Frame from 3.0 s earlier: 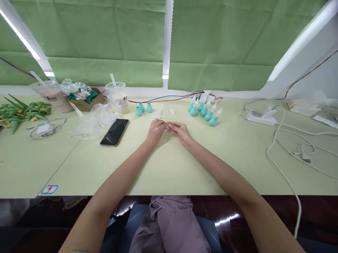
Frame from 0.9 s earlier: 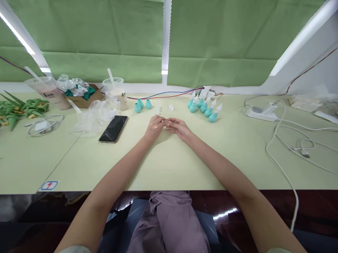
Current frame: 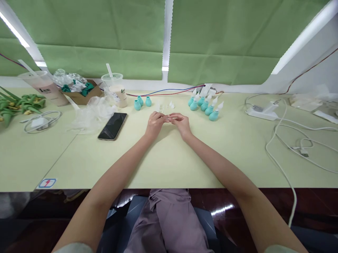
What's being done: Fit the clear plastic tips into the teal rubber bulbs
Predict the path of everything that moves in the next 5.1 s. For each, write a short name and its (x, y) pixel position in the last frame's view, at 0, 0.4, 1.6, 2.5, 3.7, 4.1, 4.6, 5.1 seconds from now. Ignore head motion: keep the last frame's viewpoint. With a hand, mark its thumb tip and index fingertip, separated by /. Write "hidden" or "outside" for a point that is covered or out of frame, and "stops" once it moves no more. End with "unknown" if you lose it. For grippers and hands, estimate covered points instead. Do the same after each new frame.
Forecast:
translucent white plastic connector: (167, 119) (168, 120) (168, 121) (167, 117) (150, 116) (150, 116) (149, 116) (154, 116)
left hand: (168, 119)/(170, 117) (168, 120)/(170, 118) (169, 121)/(170, 120) (166, 117)/(169, 115) (151, 116)/(153, 113) (151, 116)/(154, 113) (150, 117)/(153, 113) (157, 116)/(158, 111)
right hand: (168, 118)/(169, 118) (169, 117)/(168, 119) (168, 119)/(168, 121) (171, 115)/(165, 117) (175, 113)/(173, 109) (161, 112)/(160, 112) (159, 109)/(155, 106) (158, 111)/(158, 110)

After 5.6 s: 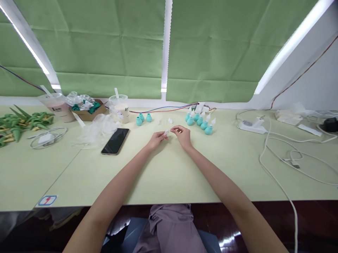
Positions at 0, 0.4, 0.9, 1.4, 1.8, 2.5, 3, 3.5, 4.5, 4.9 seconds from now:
small clear plastic cap: (189, 130) (189, 130) (189, 130) (189, 130) (189, 130) (189, 130) (189, 130) (189, 130) (182, 129) (179, 128)
left hand: (169, 133)/(170, 136) (170, 134)/(169, 140) (170, 134)/(168, 139) (171, 134)/(170, 141) (170, 134)/(170, 140) (168, 132)/(165, 133) (169, 132)/(168, 133) (170, 132)/(166, 134) stops
right hand: (171, 129)/(171, 130) (169, 130)/(168, 132) (168, 130)/(169, 129) (169, 131)/(167, 132) (170, 133)/(165, 130) (169, 132)/(166, 127) (169, 132)/(168, 129) (170, 133)/(167, 128) (187, 128)/(186, 123) (178, 128)/(178, 126)

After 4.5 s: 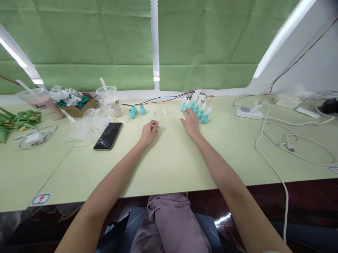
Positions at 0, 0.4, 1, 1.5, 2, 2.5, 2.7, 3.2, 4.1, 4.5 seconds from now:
teal rubber bulb: (132, 115) (132, 115) (132, 115) (132, 115) (132, 115) (132, 115) (132, 115) (130, 113) (156, 126) (156, 127)
translucent white plastic connector: (156, 126) (157, 126) (158, 126) (160, 126) (160, 125) (161, 127) (166, 123) (165, 120) (163, 124) (163, 126)
clear plastic nozzle tip: (158, 125) (159, 125) (159, 124) (162, 126) (163, 124) (163, 125) (167, 122) (166, 120) (165, 123) (165, 125)
small clear plastic cap: (176, 120) (173, 119) (163, 124) (164, 125) (166, 124) hidden hidden hidden hidden hidden
left hand: (159, 124)/(160, 125) (160, 126)/(158, 125) (161, 125)/(160, 125) (161, 127)/(161, 125) (161, 125)/(161, 123) (162, 128)/(163, 126) (154, 122)/(152, 113) (134, 113)/(130, 112) (160, 126)/(160, 125) (160, 127)/(160, 125)
right hand: (182, 119)/(181, 113) (172, 119)/(172, 117) (164, 126)/(164, 123) (164, 126)/(165, 124) (164, 124)/(165, 122) (164, 123)/(162, 126) (168, 120)/(165, 121) (168, 118)/(166, 119) (165, 123)/(165, 121) (166, 125)/(164, 123)

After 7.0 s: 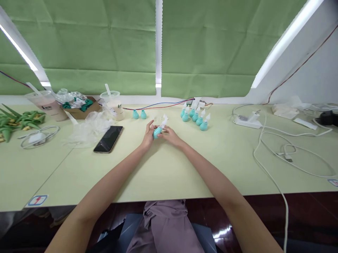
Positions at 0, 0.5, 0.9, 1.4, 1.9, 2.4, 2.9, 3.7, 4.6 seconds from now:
teal rubber bulb: (157, 133) (172, 123) (176, 125) (173, 129) (181, 123) (182, 125) (187, 124) stops
translucent white plastic connector: (162, 126) (178, 120) (181, 122) (171, 126) (180, 122) (184, 120) (189, 119) stops
clear plastic nozzle tip: (164, 122) (181, 119) (184, 120) (170, 124) (179, 121) (185, 118) (190, 117) stops
small clear plastic cap: (165, 118) hidden hidden hidden hidden hidden hidden hidden (190, 112)
left hand: (151, 124)/(153, 120) (139, 120)/(139, 120) (142, 121)/(145, 121) (147, 122)/(150, 124) (149, 123)/(151, 125) (150, 124)/(152, 126) (151, 125)/(153, 127) stops
right hand: (157, 134)/(155, 126) (170, 121)/(172, 122) (175, 124)/(175, 121) (169, 131)/(168, 127) (177, 124)/(177, 121) (180, 123)/(180, 123) (183, 121)/(187, 120) (185, 123)/(190, 119) (166, 119)/(164, 115)

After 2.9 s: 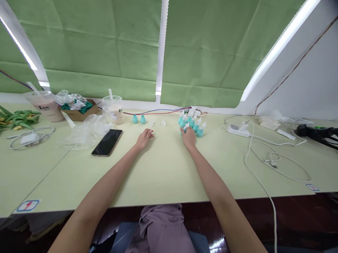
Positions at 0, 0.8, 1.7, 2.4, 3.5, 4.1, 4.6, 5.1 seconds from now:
translucent white plastic connector: (164, 124) (164, 124) (163, 123) (153, 133) (154, 136) (159, 139) (159, 140) (161, 141)
tiny translucent plastic insert: hidden hidden hidden (162, 123) (160, 125) (161, 138) (161, 140) (163, 141)
left hand: (151, 130)/(153, 133) (152, 131)/(154, 134) (152, 132)/(154, 134) (154, 134)/(153, 132) (157, 138)/(156, 136) (160, 140)/(160, 138) (162, 141)/(162, 138) (162, 139)/(164, 141)
right hand: (181, 128)/(185, 127) (183, 130)/(187, 126) (166, 126)/(164, 121) (154, 133)/(155, 133) (160, 126)/(159, 126) (160, 137)/(161, 138) (161, 139)/(162, 138) (162, 141)/(161, 139)

